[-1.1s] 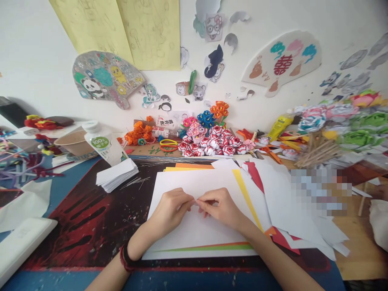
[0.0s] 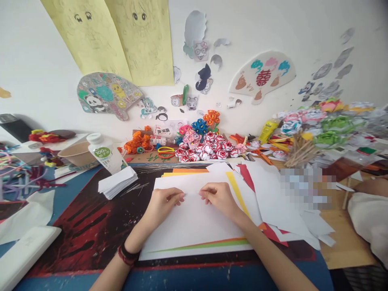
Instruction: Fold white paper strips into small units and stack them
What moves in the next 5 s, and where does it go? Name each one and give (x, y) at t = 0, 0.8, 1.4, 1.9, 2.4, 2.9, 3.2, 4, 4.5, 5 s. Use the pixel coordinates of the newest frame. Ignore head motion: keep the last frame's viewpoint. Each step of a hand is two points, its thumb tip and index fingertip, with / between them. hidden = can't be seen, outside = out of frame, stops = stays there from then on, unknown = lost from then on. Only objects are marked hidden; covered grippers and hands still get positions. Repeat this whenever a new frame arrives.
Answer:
folded white paper strip: (192, 194) (191, 192) (191, 192) (189, 191) (188, 190) (150, 164) (151, 172) (149, 180) stops
folded white paper strip: hidden hidden hidden hidden hidden hidden (213, 158) (172, 188) (176, 188) (181, 196)
left hand: (183, 194)/(184, 200) (180, 194)/(181, 197) (177, 192)/(177, 197) (176, 190)/(176, 197) (176, 191)/(175, 197) (139, 174)/(141, 176) (141, 179)/(141, 184) (175, 188)/(177, 187) (175, 189)/(178, 187) (177, 195)/(178, 199)
right hand: (200, 192)/(201, 197) (204, 189)/(205, 194) (202, 188)/(205, 194) (202, 187)/(204, 193) (201, 186)/(202, 191) (219, 161)/(217, 161) (220, 157)/(218, 159) (179, 190)/(175, 193) (182, 187)/(181, 187) (187, 193)/(188, 198)

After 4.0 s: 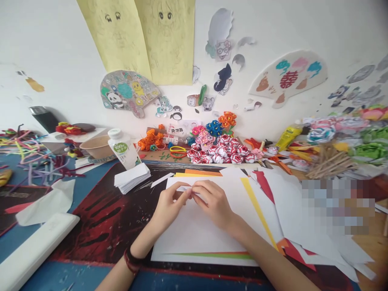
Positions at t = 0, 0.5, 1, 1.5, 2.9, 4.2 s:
folded white paper strip: (187, 189) (189, 190) (194, 199) (193, 201) (193, 195) (159, 174)
left hand: (191, 190)/(192, 189) (191, 191)/(193, 189) (190, 197)/(191, 201) (187, 203)/(184, 206) (183, 193)/(186, 196) (138, 177)/(136, 169)
right hand: (195, 193)/(191, 195) (197, 190)/(197, 189) (200, 196)/(201, 202) (201, 203)/(201, 205) (206, 194)/(203, 193) (211, 188)/(205, 186)

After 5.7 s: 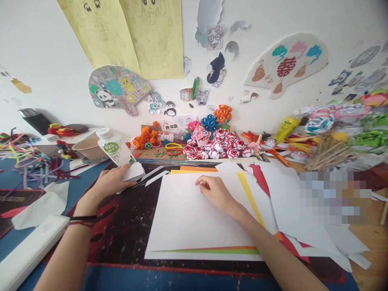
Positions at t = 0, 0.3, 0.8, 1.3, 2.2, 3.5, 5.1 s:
left hand: (135, 180)/(131, 165) (134, 179)/(133, 165) (131, 181)/(136, 166) (131, 181)/(134, 167) (130, 181)/(134, 167) (134, 182)/(137, 166) (123, 190)/(132, 174)

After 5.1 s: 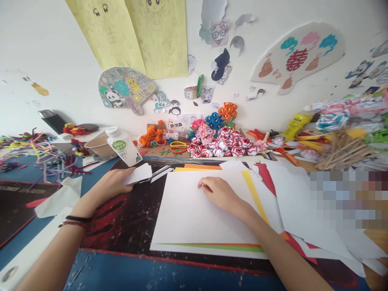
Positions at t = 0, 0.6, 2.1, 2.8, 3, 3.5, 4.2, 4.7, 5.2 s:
stack of white paper strips: (138, 175) (135, 174) hidden (218, 166) (217, 166) (217, 165) (215, 164) (208, 163) (208, 163)
white paper strip: hidden hidden hidden hidden hidden hidden hidden (206, 160) (189, 172)
right hand: (208, 187)/(199, 189) (208, 187)/(199, 190) (214, 176)/(207, 175) (240, 154)/(234, 154) (225, 166)/(225, 157) (220, 170)/(217, 158) (220, 170)/(217, 157) (216, 165)/(217, 156) (193, 167)/(197, 178)

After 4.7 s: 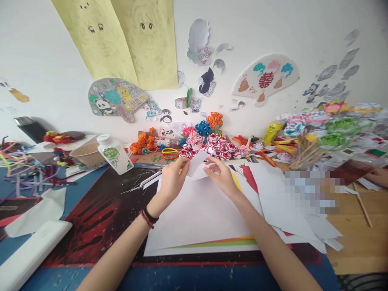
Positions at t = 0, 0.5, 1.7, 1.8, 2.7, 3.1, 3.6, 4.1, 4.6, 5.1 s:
white paper strip: (197, 163) (182, 176) (189, 174) (191, 176) (191, 180) (191, 186) (190, 186) (190, 187) (189, 188) (190, 193)
left hand: (188, 164)/(190, 163) (176, 174)/(174, 178) (181, 179)/(184, 173) (183, 183)/(189, 174) (191, 183)/(191, 181) (193, 185)/(193, 185) (192, 185)/(194, 188) (193, 185)/(193, 190) (193, 186)/(192, 191) (185, 180)/(184, 183)
right hand: (205, 168)/(206, 159) (185, 171)/(189, 181) (188, 176)/(190, 185) (189, 175)/(188, 183) (192, 175)/(189, 176) (191, 177)/(194, 181) (192, 175)/(195, 183) (192, 175)/(195, 183) (192, 175)/(193, 184) (190, 178)/(192, 186)

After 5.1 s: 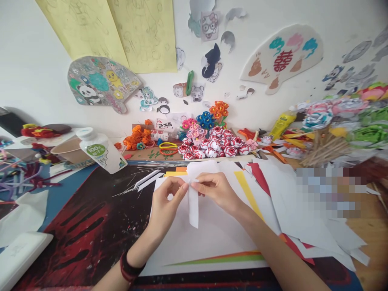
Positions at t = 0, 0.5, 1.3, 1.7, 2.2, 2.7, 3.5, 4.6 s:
white paper strip: (193, 203) (193, 207) (194, 209) (194, 213) (193, 208) (193, 211) (196, 218) (195, 205)
left hand: (187, 185)/(186, 188) (188, 187)/(188, 187) (187, 187)/(187, 191) (186, 187)/(185, 194) (189, 189)/(190, 196) (189, 187)/(189, 196) (187, 188)/(182, 202) (192, 192)/(190, 204)
right hand: (194, 185)/(195, 193) (192, 186)/(197, 197) (191, 187)/(198, 199) (190, 190)/(197, 200) (192, 185)/(199, 196) (192, 187)/(200, 198) (191, 192)/(196, 198) (195, 184)/(202, 193)

